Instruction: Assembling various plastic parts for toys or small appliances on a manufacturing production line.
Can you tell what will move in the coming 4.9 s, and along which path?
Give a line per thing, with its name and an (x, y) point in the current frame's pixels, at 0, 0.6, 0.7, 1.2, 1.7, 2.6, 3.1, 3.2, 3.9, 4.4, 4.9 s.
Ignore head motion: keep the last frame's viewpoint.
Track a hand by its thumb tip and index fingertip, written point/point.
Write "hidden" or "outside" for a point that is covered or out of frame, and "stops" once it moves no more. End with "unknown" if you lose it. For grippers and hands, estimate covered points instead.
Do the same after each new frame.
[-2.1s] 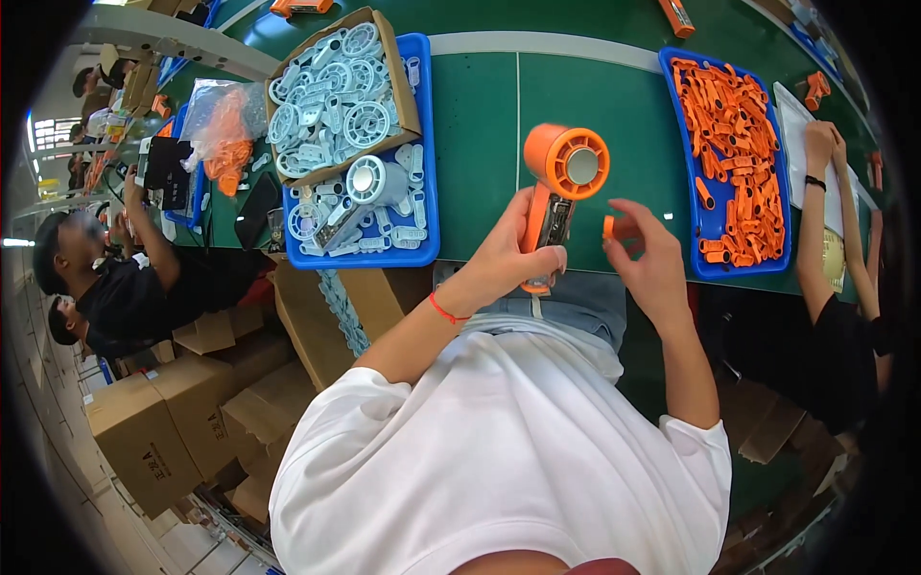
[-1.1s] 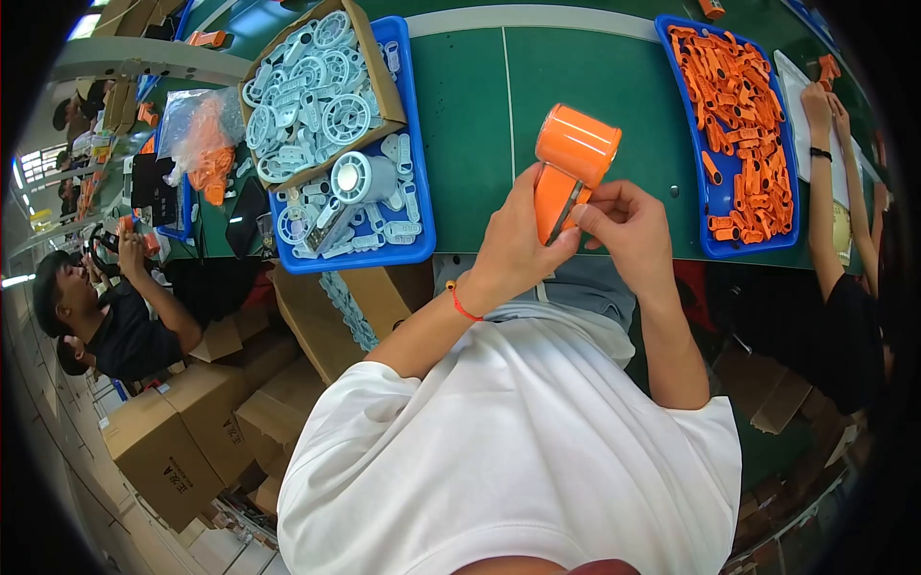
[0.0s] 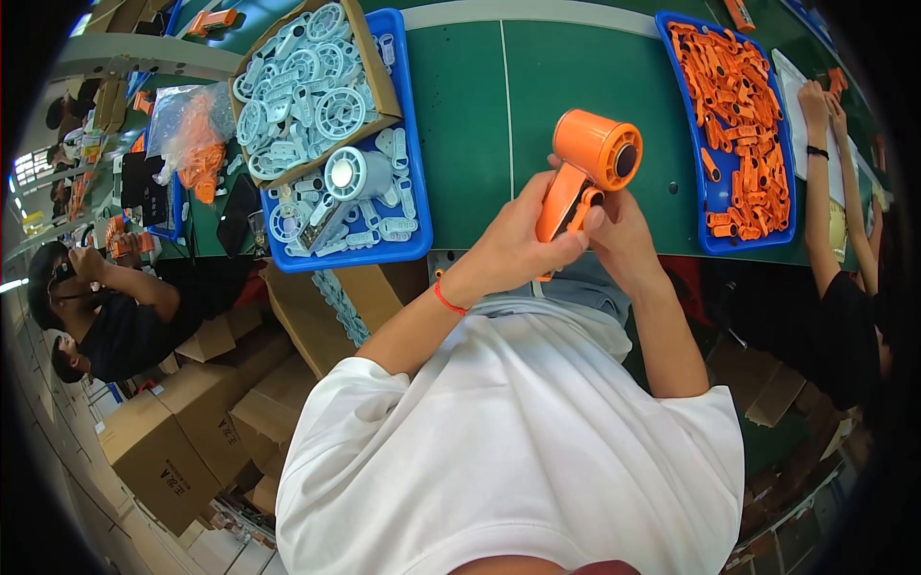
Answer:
orange handheld fan: (581, 181) (581, 185) (582, 175) (572, 186) (585, 172) (580, 162) (578, 164) (592, 189) (582, 189) (582, 197) (610, 183)
small orange handle cover: (583, 210) (596, 212) (598, 212) (605, 199) (613, 185) (602, 195) (596, 201) (593, 215) (560, 214) (551, 226) (569, 200)
left hand: (581, 241)/(574, 194) (577, 248)/(560, 174) (556, 227)/(537, 174) (583, 227)/(603, 179) (569, 224)/(520, 167) (595, 247)/(558, 172) (582, 249)/(547, 174) (567, 251)/(589, 203) (579, 228)/(559, 193) (567, 242)/(538, 237) (578, 214)/(548, 225)
right hand: (591, 201)/(570, 158) (562, 221)/(565, 182) (570, 213)/(578, 164) (597, 233)/(597, 169) (604, 198)/(593, 178) (604, 187)/(592, 209) (610, 197)/(599, 214) (638, 194)/(609, 185) (602, 186)/(568, 169) (612, 207)/(557, 191) (618, 181)/(600, 164)

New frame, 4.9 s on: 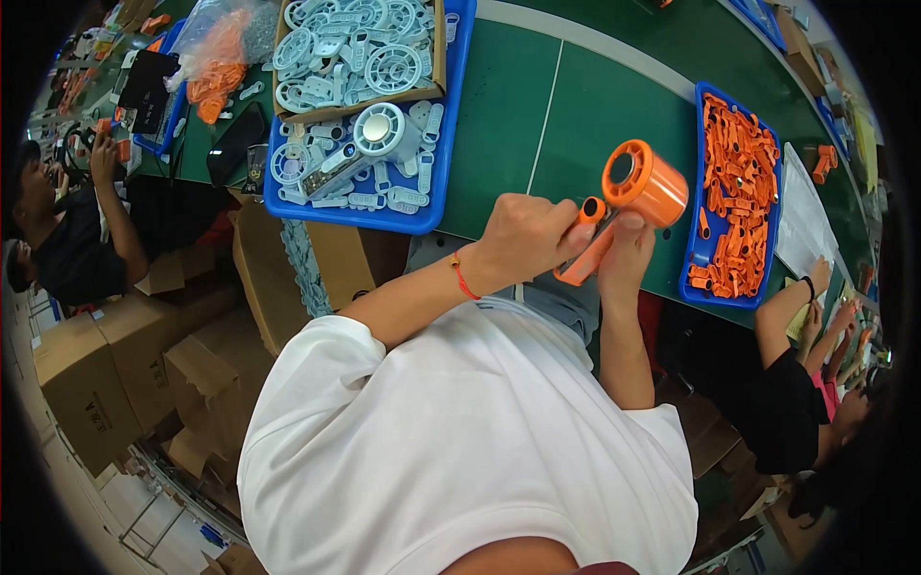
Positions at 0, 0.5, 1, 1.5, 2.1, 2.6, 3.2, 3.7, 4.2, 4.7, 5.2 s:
orange handheld fan: (622, 213) (611, 164) (484, 192) (498, 160) (500, 182) (481, 179) (547, 172) (549, 172) (558, 172) (573, 182) (590, 181)
orange handheld fan: outside outside outside (621, 74) (623, 81) (623, 81) (623, 81) hidden hidden hidden hidden
orange handheld fan: outside outside outside outside outside (536, 60) stops
small orange handle cover: (586, 217) (564, 189) (546, 167) (546, 167) (546, 167) (557, 186) (574, 215) (557, 210) (563, 209) (567, 221) (586, 216)
left hand: (591, 231)/(557, 235) (564, 173)/(561, 156) (509, 231)/(488, 175) (523, 203)/(490, 166) (527, 222)/(491, 184) (509, 220)/(486, 181) (560, 227)/(540, 153) (566, 245)/(531, 161) (555, 233)/(531, 162) (561, 245)/(551, 190) (579, 245)/(572, 186)
right hand: (634, 213)/(615, 195) (638, 155)/(617, 136) (656, 17)/outside (614, 90)/(648, 63) outside (533, 164)/(558, 157) (575, 207)/(574, 185) (562, 209)/(565, 195) (562, 207)/(570, 199) (588, 213)/(559, 155) (603, 229)/(580, 157)

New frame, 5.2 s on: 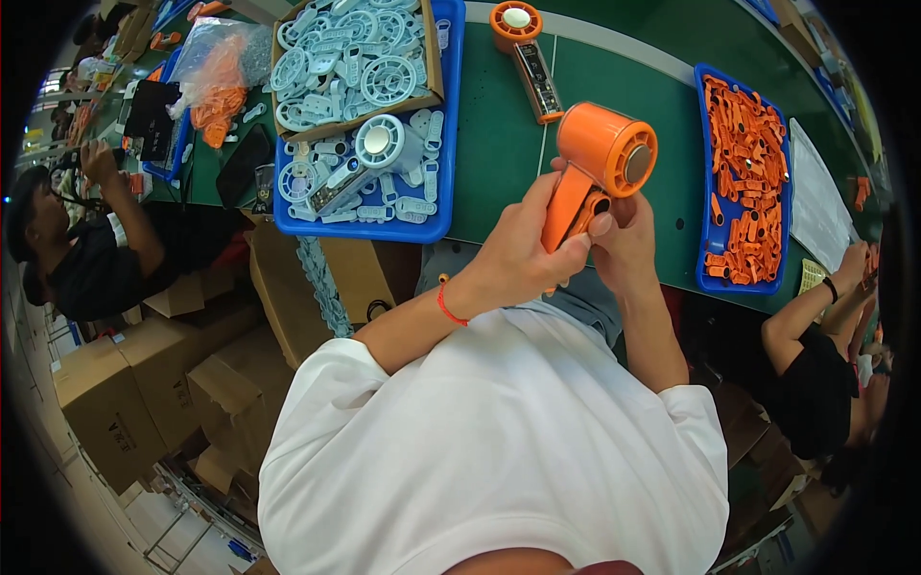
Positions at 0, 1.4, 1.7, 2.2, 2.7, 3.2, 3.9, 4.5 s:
orange handheld fan: (590, 178) (584, 210) (581, 209) (579, 210) (646, 119) (736, 29) stops
orange handheld fan: hidden hidden hidden hidden outside outside outside (568, 218)
small orange handle cover: (590, 214) hidden hidden hidden (653, 152) (724, 32) stops
left hand: (586, 244)/(575, 185) (575, 235)/(584, 195) (575, 235)/(583, 198) (580, 234)/(581, 198) (508, 213)/(519, 206) outside outside (564, 257)/(563, 204)
right hand: (607, 226)/(580, 155) (588, 239)/(593, 197) (588, 240)/(594, 202) (592, 235)/(600, 202) (622, 166)/(620, 133) outside (616, 212)/(614, 200) (616, 226)/(612, 210)

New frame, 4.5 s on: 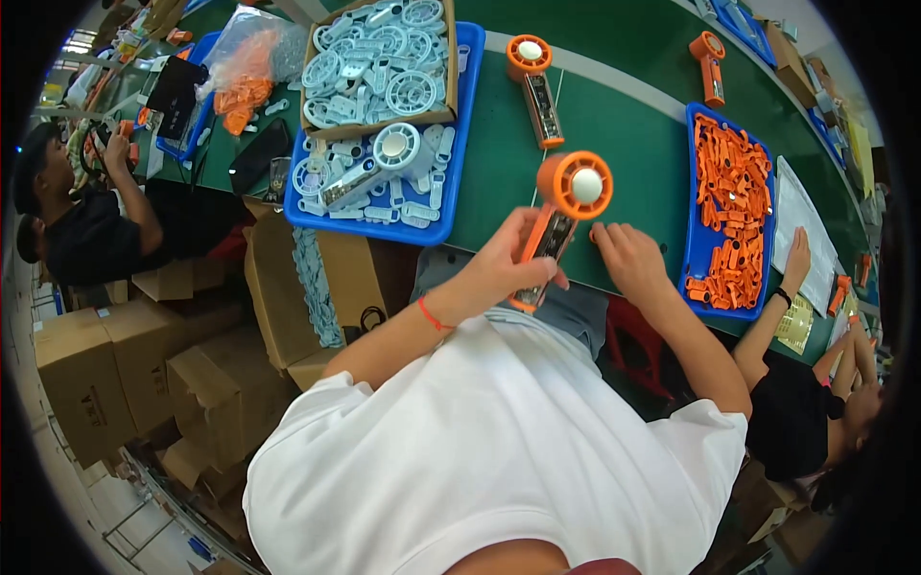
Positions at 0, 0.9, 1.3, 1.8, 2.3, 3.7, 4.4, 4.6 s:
orange handheld fan: (558, 224) (585, 197) (585, 198) (604, 201) (611, 204) (618, 233) (660, 117) (648, 20)
small orange handle cover: (594, 234) (598, 223) (595, 223) (612, 221) (612, 227) hidden (672, 142) (659, 34)
left hand: (553, 265)/(554, 220) (580, 274)/(552, 185) (569, 262)/(551, 187) (580, 265)/(575, 215) (583, 261)/(574, 210) (588, 262)/(603, 227) (526, 215)/(534, 199) (564, 158)/(575, 148)
right hand: (603, 247)/(599, 232) (583, 233)/(582, 222) (582, 232)/(584, 228) (601, 237)/(581, 196) (609, 228)/(574, 194) (598, 269)/(612, 230) (607, 177)/(624, 144) (627, 53)/(641, 46)

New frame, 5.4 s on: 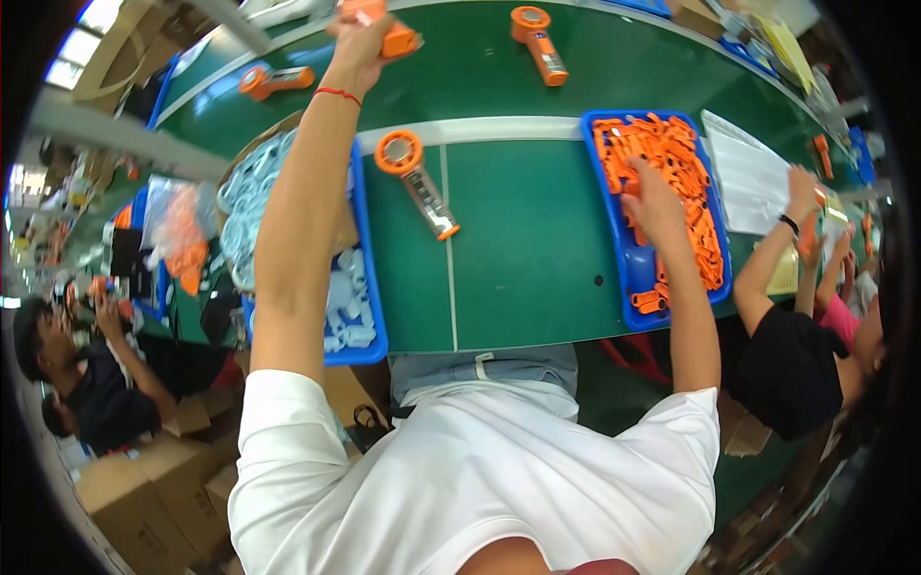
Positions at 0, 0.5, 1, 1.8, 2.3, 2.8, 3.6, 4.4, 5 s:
orange handheld fan: (377, 26) (430, 345) (466, 314) (476, 321) (508, 310) (477, 316) (503, 314) (567, 40) (592, 64)
orange handheld fan: (276, 81) (276, 81) (276, 81) (276, 81) (276, 81) (276, 81) (276, 81) (276, 81) (459, 38)
small orange handle cover: (630, 184) (547, 304) (498, 318) (496, 328) hidden hidden hidden (567, 52) (594, 69)
left hand: (390, 18)/(357, 12) (476, 314)/(466, 274) (513, 328)/(479, 257) (509, 332)/(500, 291) (519, 332)/(486, 257) (521, 326)/(527, 294) (519, 309)/(517, 282) (519, 115)/(519, 77) (494, 36)/(489, 46)
right hand: (630, 193)/(633, 172) (563, 299)/(557, 281) (510, 297)/(514, 277) (521, 300)/(518, 254) (501, 297)/(506, 267) (516, 305)/(513, 259) (536, 313)/(532, 280) (545, 62)/(559, 59) (642, 174)/(635, 152)

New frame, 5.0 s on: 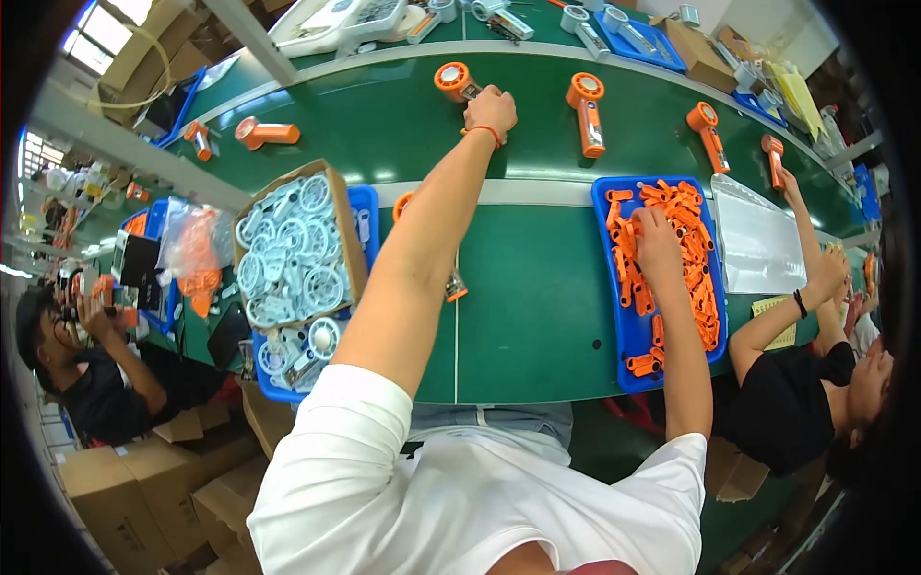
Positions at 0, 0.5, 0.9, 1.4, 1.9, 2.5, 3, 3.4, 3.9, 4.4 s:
orange handheld fan: (469, 92) (367, 296) (429, 340) (472, 353) (482, 349) (484, 351) (481, 352) (490, 351) (500, 366) (536, 380)
small orange handle cover: hidden hidden (583, 318) (529, 356) (502, 362) (505, 364) (506, 364) (504, 367) (510, 379) hidden
left hand: (504, 91)/(499, 99) (424, 334)/(408, 258) (468, 376)/(443, 323) (495, 385)/(472, 328) (510, 387)/(474, 323) (504, 386)/(469, 330) (512, 394)/(481, 327) (504, 388)/(475, 332) (506, 401)/(498, 350) (479, 371)/(470, 342)
right hand: (642, 234)/(636, 212) (642, 227)/(643, 215) (583, 312)/(576, 286) (529, 363)/(526, 330) (504, 363)/(507, 341) (506, 364)/(511, 348) (510, 366)/(511, 346) (505, 364)/(511, 354) (518, 380)/(507, 333) (507, 358)/(523, 345)

